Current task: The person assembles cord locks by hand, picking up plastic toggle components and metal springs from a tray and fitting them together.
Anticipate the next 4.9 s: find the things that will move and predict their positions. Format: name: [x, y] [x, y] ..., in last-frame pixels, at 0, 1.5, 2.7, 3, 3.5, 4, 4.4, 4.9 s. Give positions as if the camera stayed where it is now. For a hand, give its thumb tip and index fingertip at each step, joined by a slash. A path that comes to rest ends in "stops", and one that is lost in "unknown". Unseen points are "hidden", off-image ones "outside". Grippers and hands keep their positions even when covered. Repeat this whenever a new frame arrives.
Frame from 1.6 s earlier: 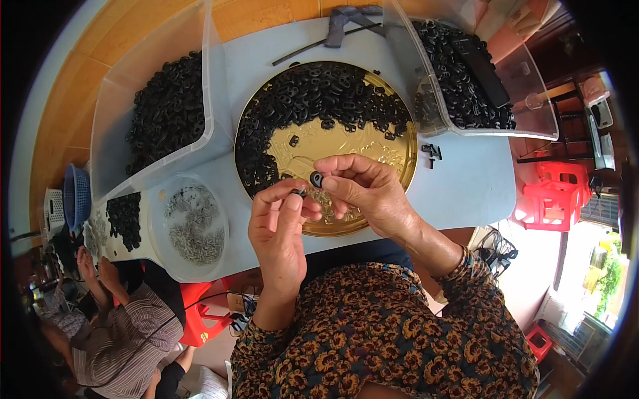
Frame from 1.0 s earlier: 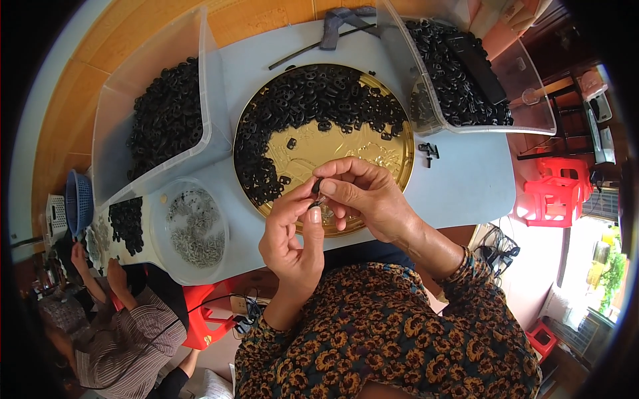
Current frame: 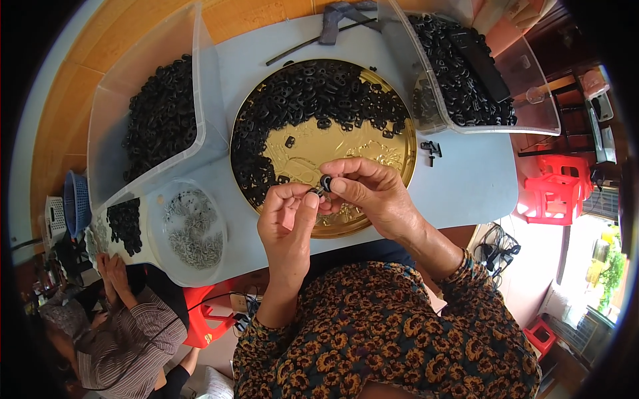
black cord lock plunger with spring: [315, 193] [309, 188] [306, 187] [312, 202] [307, 215] [309, 223] [303, 231] [309, 233]
black oval cord lock housing: [326, 184] [312, 181] [308, 182] [311, 194] [311, 213] [312, 220] [306, 229] [313, 230]
left hand: [312, 197]/[311, 189] [304, 193]/[305, 186] [302, 190]/[305, 187] [308, 211]/[299, 194] [315, 224]/[303, 205] [326, 229]/[311, 202] [327, 233]/[308, 211] [328, 236]/[314, 211]
right hand: [339, 184]/[323, 169] [323, 184]/[316, 174] [318, 183]/[315, 173] [322, 189]/[315, 183] [326, 211]/[316, 191] [324, 215]/[309, 186] [322, 222]/[307, 186] [331, 225]/[314, 185]

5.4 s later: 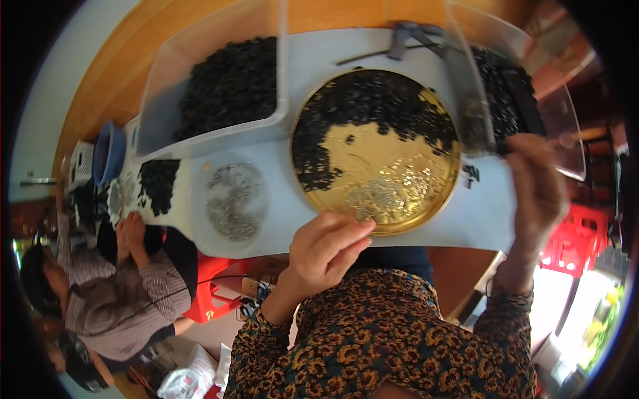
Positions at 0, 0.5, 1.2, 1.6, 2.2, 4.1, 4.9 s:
left hand: [367, 237]/[372, 220] [182, 199]/[180, 190] [190, 183]/[190, 169] [207, 171]/[206, 162] [215, 173]/[204, 171] [124, 173]/[128, 170] [129, 210]/[132, 194]
right hand: [510, 156]/[513, 140] [549, 136]/[551, 121] [453, 206]/[454, 198] [435, 210]/[430, 202] [424, 209]/[423, 201] [384, 158]/[376, 151] [420, 164]/[414, 164]

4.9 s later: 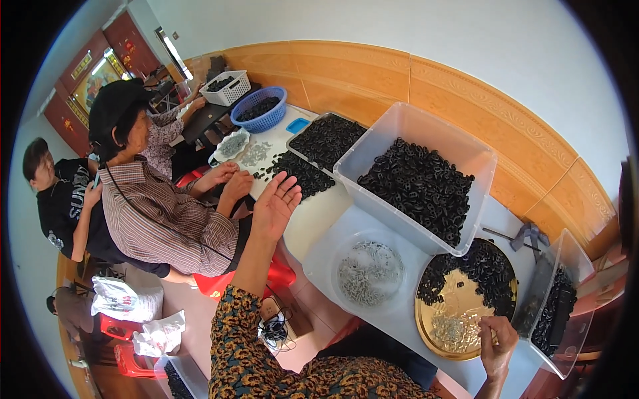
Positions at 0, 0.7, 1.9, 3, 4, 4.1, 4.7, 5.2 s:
black cord lock plunger: hidden hidden [454, 307] [432, 347] [422, 336] [422, 337] [443, 334] [452, 326]
left hand: [273, 182]/[285, 174] [378, 361]/[413, 350] [436, 329]/[443, 324] [427, 349]/[432, 343] [419, 337]/[422, 332] [419, 337]/[423, 332] [441, 334]/[444, 330] [448, 328]/[453, 322]
right hand: [488, 323]/[487, 321] [489, 325]/[491, 320] [457, 317]/[457, 309] [437, 355]/[441, 351] [462, 338]/[465, 334] [460, 340]/[463, 335] [464, 340]/[467, 333] [463, 335]/[466, 320]

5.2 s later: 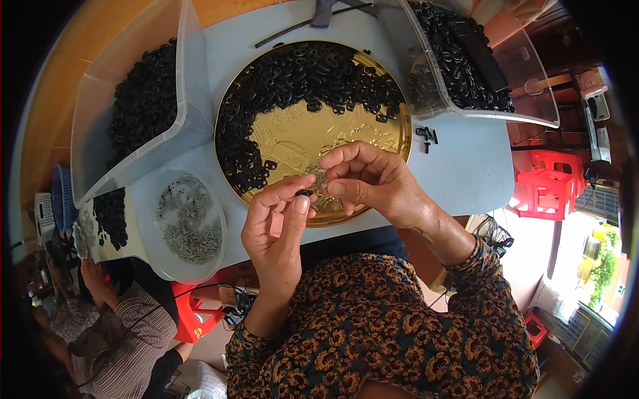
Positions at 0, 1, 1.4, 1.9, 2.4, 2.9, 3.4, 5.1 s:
black cord lock plunger: [305, 193] [323, 170] [324, 171] [325, 174] [325, 174] [315, 175] [315, 176] [325, 176]
small metal spring: [323, 187] [340, 168] [335, 171] [335, 174] [334, 174] [322, 176] [322, 174] [332, 174]
left hand: [302, 200]/[299, 186] [321, 176]/[317, 167] [319, 176]/[321, 166] [321, 177]/[323, 170] [322, 179]/[323, 170] [310, 183]/[311, 171] [309, 183]/[309, 174] [320, 183]/[320, 176]
right hand: [336, 185]/[323, 162] [352, 174]/[348, 152] [346, 173]/[338, 166] [343, 176]/[334, 164] [341, 177]/[332, 165] [332, 175]/[322, 171] [331, 170]/[326, 172] [338, 178]/[341, 171]

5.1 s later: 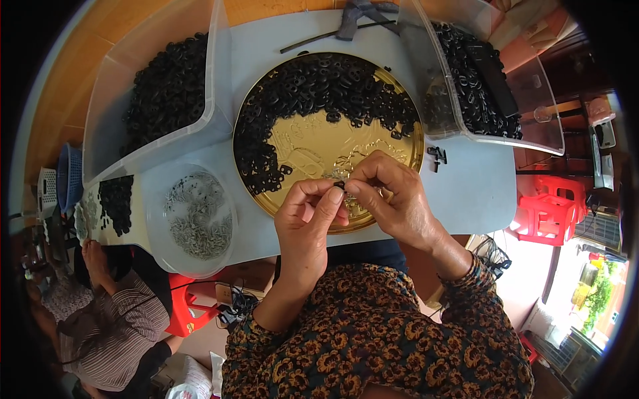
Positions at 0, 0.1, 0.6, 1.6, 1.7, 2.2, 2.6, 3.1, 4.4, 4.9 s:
black cord lock plunger: [338, 186] [341, 189] [319, 216] [308, 199] [309, 197] [305, 199] [297, 207] [312, 196] [316, 194] [312, 186]
small metal spring: [345, 185] [346, 189] [324, 216] [313, 200] [314, 199] [310, 196] [303, 205] [319, 194] hidden hidden
black oval cord lock housing: [333, 117] [333, 117] [333, 117] [326, 134] [326, 136] [326, 168] [329, 178] [333, 184] [319, 187] [315, 180]
left hand: [334, 192]/[334, 185] [337, 196]/[337, 188] [316, 223]/[315, 215] [304, 204]/[302, 197] [304, 202]/[303, 195] [303, 203]/[302, 189] [294, 213]/[296, 195] [310, 202]/[308, 190] [312, 200]/[312, 194] [307, 194]/[310, 191]
right hand: [351, 189]/[354, 182] [351, 192]/[355, 188] [333, 214]/[336, 211] [337, 138]/[337, 132] [336, 138]/[337, 132] [335, 175]/[320, 160] [339, 187]/[322, 166] [344, 187]/[327, 169] [333, 192]/[322, 176] [325, 185]/[315, 170]

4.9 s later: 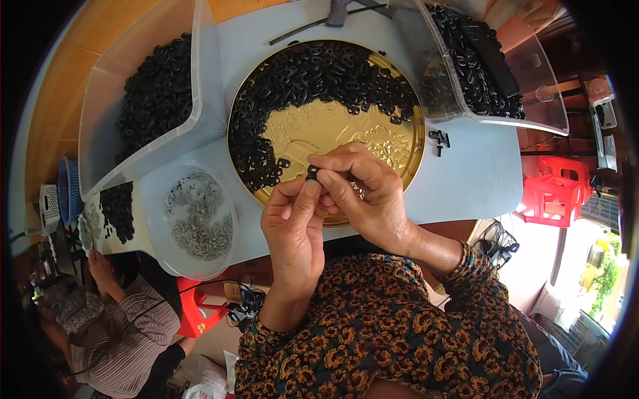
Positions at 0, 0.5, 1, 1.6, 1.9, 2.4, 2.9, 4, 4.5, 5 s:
black cord lock plunger: [312, 179] [308, 174] [308, 178] [314, 208] [310, 218] [305, 221] [423, 137] hidden hidden hidden
black oval cord lock housing: [313, 173] [312, 167] [309, 172] [312, 200] [310, 211] [310, 216] [425, 134] hidden hidden hidden
black cord lock plunger: hidden hidden hidden hidden hidden hidden hidden [341, 129] [342, 128] [326, 190]
left hand: [307, 187]/[309, 184] [302, 181]/[304, 177] [307, 185]/[306, 181] [325, 214]/[311, 172] [326, 222]/[318, 191] [324, 227]/[313, 197] [333, 235]/[314, 201] unknown
right hand: [325, 177]/[314, 162] [324, 170]/[314, 156] [323, 176]/[313, 164] [326, 192]/[305, 149] [322, 206]/[306, 151] [329, 209]/[308, 156] [437, 145]/[440, 121] [352, 132]/[351, 124] [347, 128]/[350, 121] [339, 187]/[335, 179]

